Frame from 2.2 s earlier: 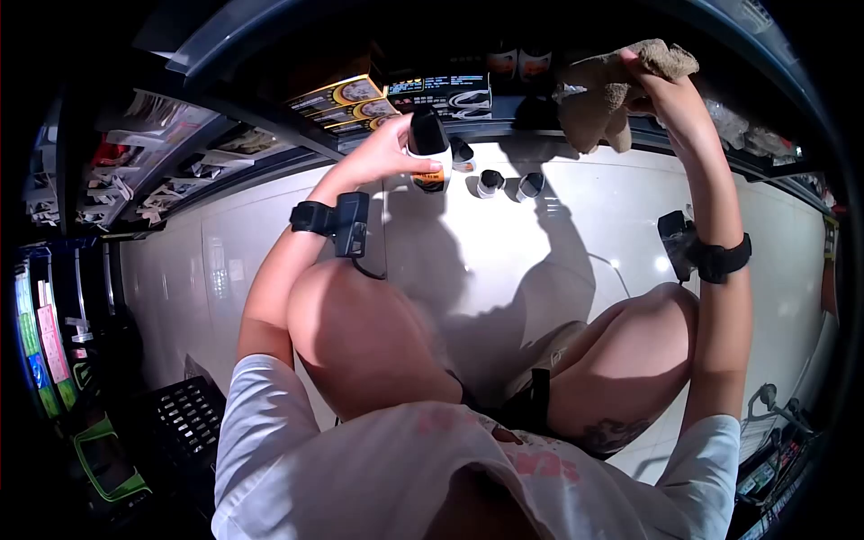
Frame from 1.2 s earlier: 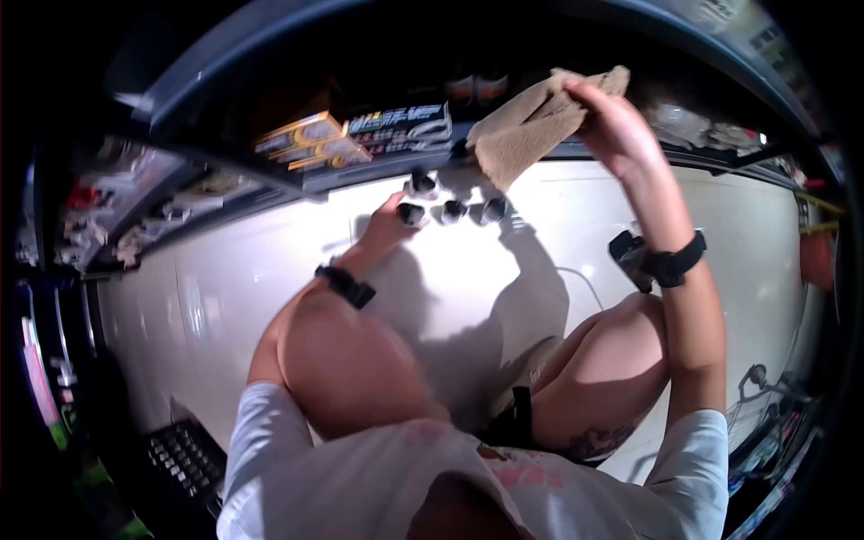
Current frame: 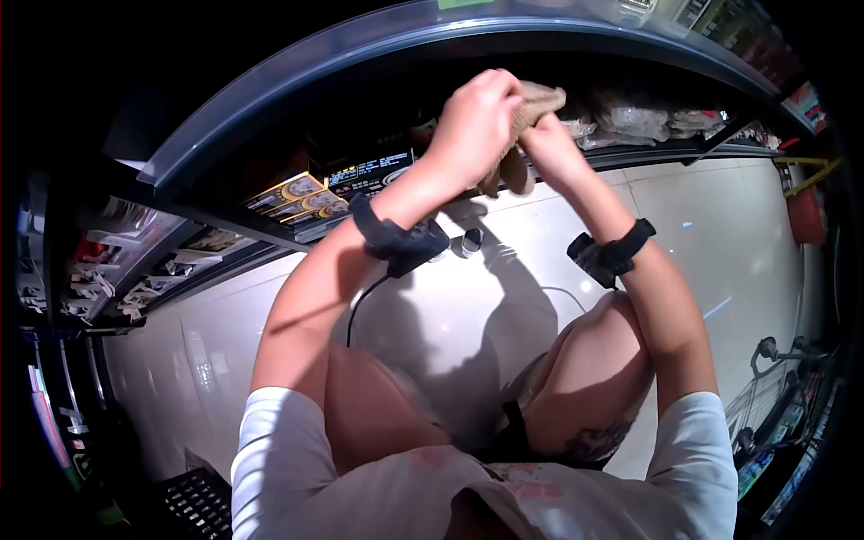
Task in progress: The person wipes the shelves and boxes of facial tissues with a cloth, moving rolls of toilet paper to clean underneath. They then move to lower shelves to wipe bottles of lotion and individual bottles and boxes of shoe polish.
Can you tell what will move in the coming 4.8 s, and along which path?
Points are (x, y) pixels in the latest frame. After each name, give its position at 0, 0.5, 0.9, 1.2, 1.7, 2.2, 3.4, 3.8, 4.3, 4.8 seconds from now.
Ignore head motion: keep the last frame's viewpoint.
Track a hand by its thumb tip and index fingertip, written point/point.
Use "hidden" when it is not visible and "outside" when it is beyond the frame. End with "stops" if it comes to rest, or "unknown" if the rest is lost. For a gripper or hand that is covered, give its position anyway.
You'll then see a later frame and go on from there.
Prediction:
brown cleaning cloth: (527, 124) (538, 118) (544, 128) (546, 134) (548, 133) (507, 180) (549, 154) (554, 157) (561, 156) (555, 141)
white shoe polish bottle with black cap: (421, 132) (421, 132) (424, 131) (427, 131) (431, 131) (473, 146) (497, 165) (496, 197) (480, 204) (513, 162)
left hand: (516, 97)/(515, 92) (550, 179)/(569, 171) (436, 121)/(432, 88) (420, 121)/(422, 94) (419, 125)/(426, 103) (469, 121)/(471, 100) (516, 182)/(496, 140) (517, 205)/(520, 182) (492, 211)/(527, 183) (518, 175)/(496, 139)
right hand: (507, 121)/(497, 106) (557, 93)/(531, 93) (573, 94)/(541, 92) (564, 96)/(538, 96) (549, 105)/(533, 99) (495, 157)/(481, 142) (498, 131)/(495, 96) (515, 142)/(509, 101) (456, 128)/(447, 80) (532, 102)/(520, 87)

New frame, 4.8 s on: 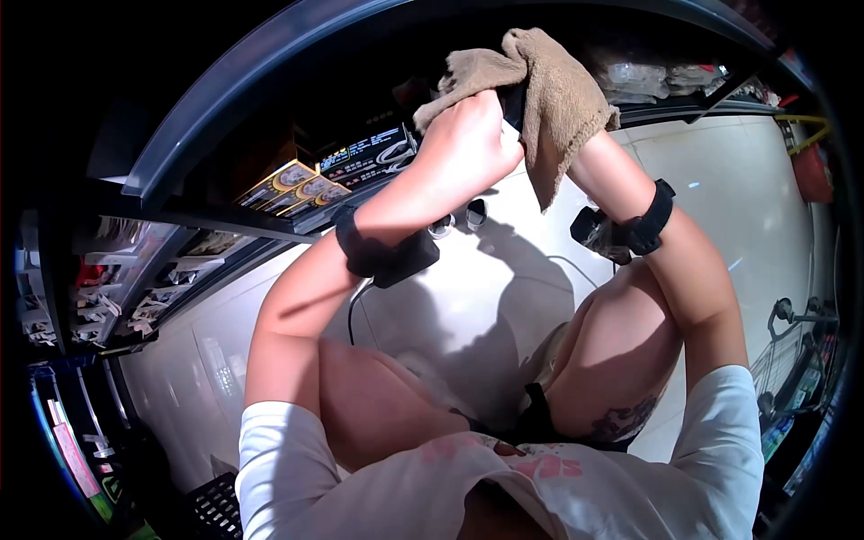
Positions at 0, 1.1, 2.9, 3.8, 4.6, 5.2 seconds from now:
brown cleaning cloth: (551, 101) (551, 96) (543, 137) (557, 112) (555, 166) (547, 140)
white shoe polish bottle with black cap: (508, 124) (518, 123) (495, 165) (461, 128) (460, 106) (418, 118)
left hand: (514, 137)/(486, 101) (513, 172)/(524, 142) (521, 196)/(525, 176) (470, 137)/(474, 113) (466, 133)/(469, 72) (423, 116)/(407, 103)
right hand: (521, 63)/(507, 49) (526, 23)/(504, 20) (501, 97)/(475, 81) (532, 107)/(513, 50) (479, 129)/(473, 124) (516, 136)/(516, 133)

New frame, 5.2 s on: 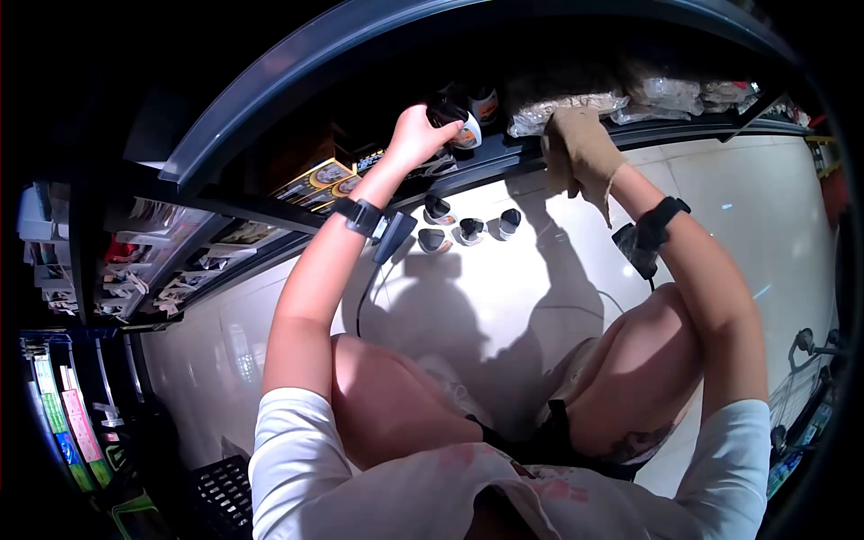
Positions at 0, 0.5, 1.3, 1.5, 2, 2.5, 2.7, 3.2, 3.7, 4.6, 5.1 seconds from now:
brown cleaning cloth: (581, 153) (578, 207) (567, 203) stops
white shoe polish bottle with black cap: (433, 240) (433, 240) (433, 240) (433, 240) (433, 240) (433, 240) (433, 240) (433, 240) (433, 240) (437, 239) (455, 223)
white shoe polish bottle with black cap: (437, 209) (437, 209) (437, 209) (437, 209) (441, 211) (438, 189) (454, 132) (463, 120) (459, 121) stops
white shoe polish bottle with black cap: (470, 231) (470, 231) (470, 231) (470, 231) (470, 231) (470, 231) (470, 231) (470, 231) (470, 231) (469, 231) (500, 203)
white shoe polish bottle with black cap: (509, 223) (509, 223) (509, 223) (509, 223) (505, 223) (498, 164) (502, 123) (498, 113) (490, 113) stops
left hand: (461, 123)/(446, 109) (453, 102)/(444, 82) (440, 96)/(435, 67) (458, 166)/(453, 160) (440, 216)/(439, 196) (431, 190)/(430, 167) (438, 132)/(434, 105) (460, 119)/(455, 94) (458, 115)/(447, 88) (435, 252)/(427, 232) (449, 219)/(449, 202)
right hand: (552, 147)/(552, 145) (574, 183)/(572, 178) (529, 197)/(515, 187) (522, 218)/(500, 198) (518, 227)/(500, 211) (502, 164)/(506, 140) (497, 126)/(499, 100) (497, 115)/(507, 93) (486, 109)/(501, 109) (488, 234)/(460, 218) (503, 194)/(496, 175)

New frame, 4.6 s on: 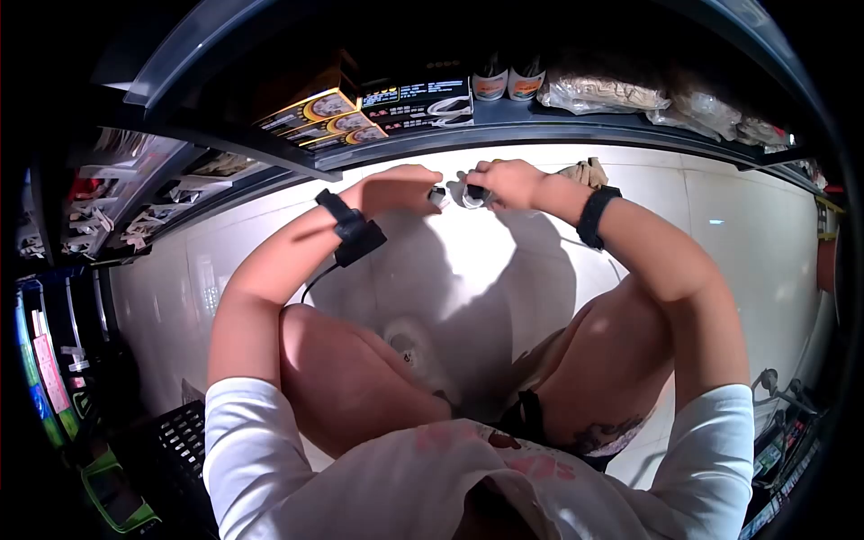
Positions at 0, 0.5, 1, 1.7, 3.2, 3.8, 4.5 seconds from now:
brown cleaning cloth: (585, 174) (585, 174) (585, 174) (585, 174) (585, 174) (605, 202) (701, 155)
white shoe polish bottle with black cap: (437, 197) (466, 185) (499, 90) (504, 102) (494, 98) (481, 97) (481, 97)
white shoe polish bottle with black cap: (474, 194) (518, 173) (530, 88) stops
clear plastic pack of beige goods: (603, 85) (603, 85) (603, 85) (603, 85) (603, 85) (655, 87) (643, 98)
left hand: (434, 211)/(428, 187) (460, 180)/(463, 161) (495, 87)/(489, 67) (497, 92)/(494, 76) (515, 87)/(495, 60) (626, 111)/(624, 86) (634, 137)/(628, 136)
right hand: (496, 202)/(468, 179) (526, 165)/(521, 142) (536, 88)/(546, 61) (526, 84)/(538, 55) (578, 132)/(580, 121) (612, 203)/(601, 203) (709, 136)/(700, 127)

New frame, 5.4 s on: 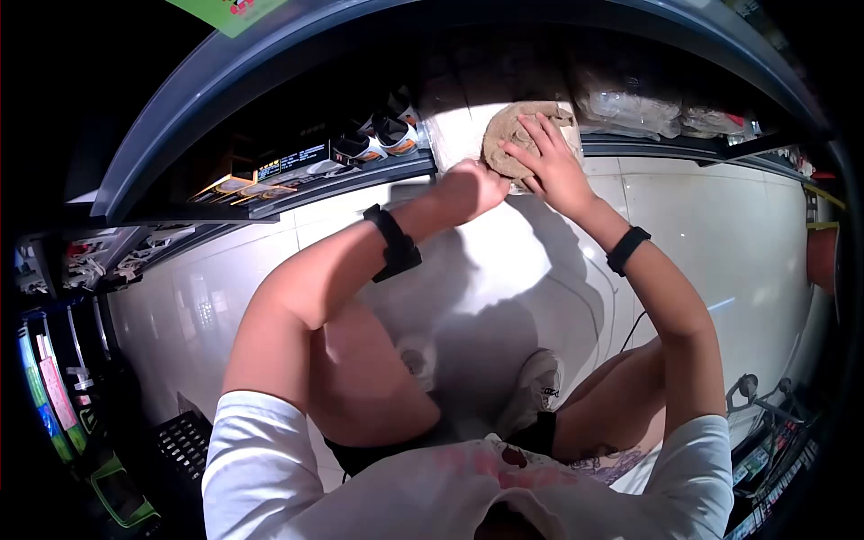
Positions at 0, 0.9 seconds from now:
brown cleaning cloth: (513, 135) (475, 125)
right hand: (528, 167)/(502, 139) (480, 119)/(481, 113)

